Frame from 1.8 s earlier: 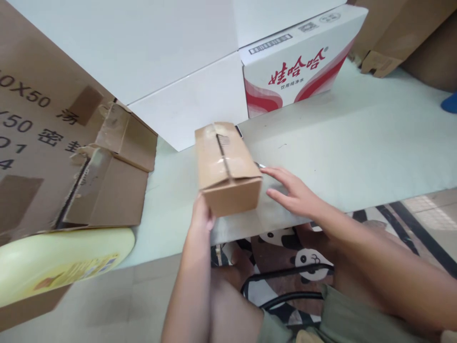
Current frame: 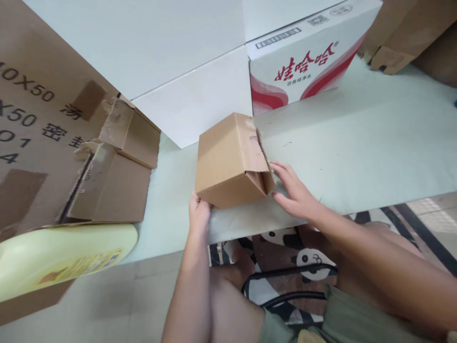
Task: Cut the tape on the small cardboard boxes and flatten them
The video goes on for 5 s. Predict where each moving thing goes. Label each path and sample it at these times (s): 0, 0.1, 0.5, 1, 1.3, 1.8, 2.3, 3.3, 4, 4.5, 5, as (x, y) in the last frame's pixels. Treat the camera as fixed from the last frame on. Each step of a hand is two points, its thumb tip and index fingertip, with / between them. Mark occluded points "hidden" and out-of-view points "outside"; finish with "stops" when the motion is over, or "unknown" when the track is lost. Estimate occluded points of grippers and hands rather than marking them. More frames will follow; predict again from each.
small taped brown cardboard box: (232, 162) (233, 163) (240, 163) (236, 173) (244, 180) (241, 202) (227, 200) (453, 89) (389, 32) stops
small brown cardboard box with tabbed flaps: (111, 186) (111, 186) (111, 186) (111, 186) (111, 186) (111, 186) (111, 186) (111, 186) (111, 186) (111, 186) (158, 175)
right hand: (273, 192)/(263, 166) (275, 192)/(263, 168) (267, 188)/(269, 171) (282, 168)/(278, 170) (288, 169)/(285, 168) (287, 174)/(284, 176) (280, 176)/(276, 183) (445, 164)/(439, 185) (281, 136)/(286, 125) (99, 219)/(68, 222) (159, 202)/(149, 209)

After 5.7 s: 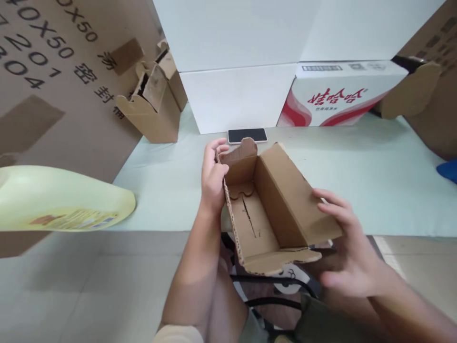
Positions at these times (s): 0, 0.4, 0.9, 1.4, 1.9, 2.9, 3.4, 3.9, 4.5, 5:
small brown cardboard box with tabbed flaps: (271, 208) (264, 199) (249, 209) (234, 158) (232, 162) (224, 161) (226, 163) (224, 164) (222, 164) (219, 158)
white utility knife: (297, 195) (297, 195) (297, 195) (297, 195) (297, 195) (295, 195) (285, 195) (282, 197) (282, 197) (279, 200)
left hand: (226, 163)/(222, 143) (222, 163)/(223, 152) (223, 170)/(230, 166) (207, 164)/(215, 168) (205, 169)/(215, 168) (200, 167)/(209, 162) (201, 168)/(211, 166) (202, 169)/(210, 166) stops
right hand: (306, 256)/(310, 207) (289, 211)/(289, 191) (298, 213)/(282, 192) (275, 217)/(271, 188) (291, 197)/(285, 186) (296, 198)/(290, 208) (294, 199)/(280, 213) (291, 202)/(278, 217) (289, 202)/(278, 217) (287, 204)/(277, 219)

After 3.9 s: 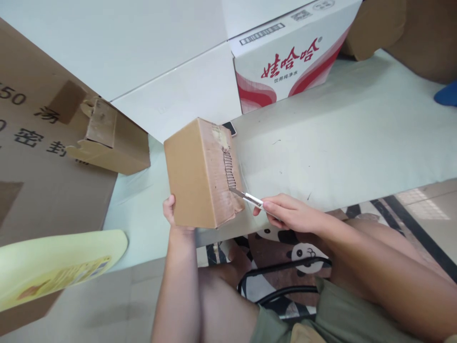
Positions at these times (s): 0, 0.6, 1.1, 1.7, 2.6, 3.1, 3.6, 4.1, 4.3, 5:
small brown cardboard box with tabbed flaps: (202, 173) (200, 174) (194, 170) (195, 170) (215, 191) (218, 192) (216, 194) (215, 192) stops
white utility knife: (251, 199) (252, 199) (251, 202) (264, 183) (272, 171) (269, 174) (266, 181) (262, 183) stops
left hand: (167, 194)/(177, 186) (166, 196)/(176, 183) (163, 194)/(175, 184) (162, 194)/(174, 184) (182, 204)/(194, 189) (185, 203)/(197, 191) (183, 203)/(197, 190) (182, 201)/(195, 190) stops
right hand: (259, 204)/(256, 219) (257, 203)/(256, 220) (257, 205)/(256, 221) (269, 188)/(262, 202) (274, 175)/(262, 186) (268, 180)/(261, 194) (262, 189)/(259, 201) (259, 193)/(258, 204) (259, 193)/(258, 204) (259, 197)/(263, 209)

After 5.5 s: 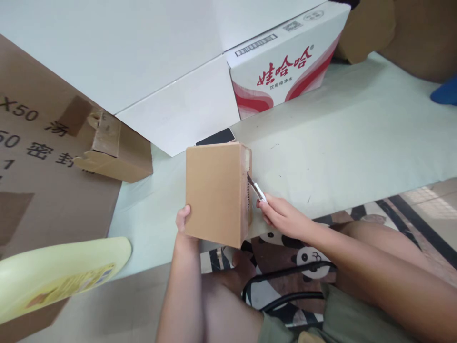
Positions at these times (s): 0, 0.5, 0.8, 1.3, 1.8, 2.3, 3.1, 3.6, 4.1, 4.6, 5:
left hand: (187, 206)/(198, 198) (189, 205)/(198, 200) (189, 205)/(199, 199) (190, 205)/(199, 198) (189, 205)/(200, 197) (190, 205)/(201, 195) (191, 205)/(199, 190) stops
right hand: (258, 202)/(265, 214) (258, 202)/(266, 213) (259, 203)/(267, 213) (259, 206)/(266, 213) (260, 209)/(264, 213) (260, 211)/(263, 213) stops

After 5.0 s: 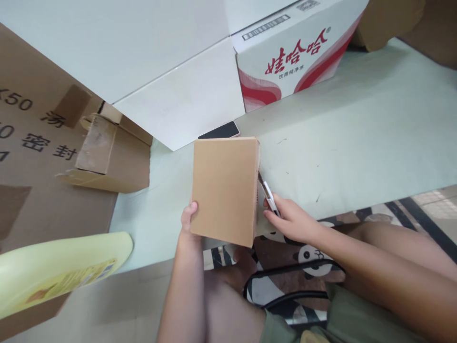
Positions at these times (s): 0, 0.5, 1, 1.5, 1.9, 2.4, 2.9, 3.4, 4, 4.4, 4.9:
right hand: (266, 211)/(269, 211) (266, 211)/(269, 212) (266, 211)/(269, 211) (266, 211)/(269, 211) (267, 211)/(269, 211) (266, 211)/(269, 212) (266, 212)/(269, 211) (266, 212)/(269, 211) (266, 212)/(269, 211) (268, 210)/(271, 210) (275, 216)/(268, 208)

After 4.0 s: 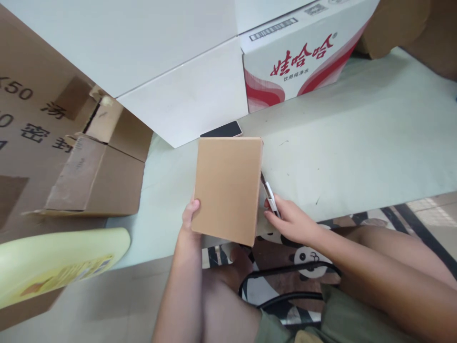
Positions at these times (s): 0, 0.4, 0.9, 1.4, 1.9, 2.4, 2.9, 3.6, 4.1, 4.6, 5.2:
right hand: (266, 212)/(269, 212) (268, 210)/(271, 210) (275, 217)/(268, 208) (276, 214)/(276, 207) (273, 214)/(275, 209) stops

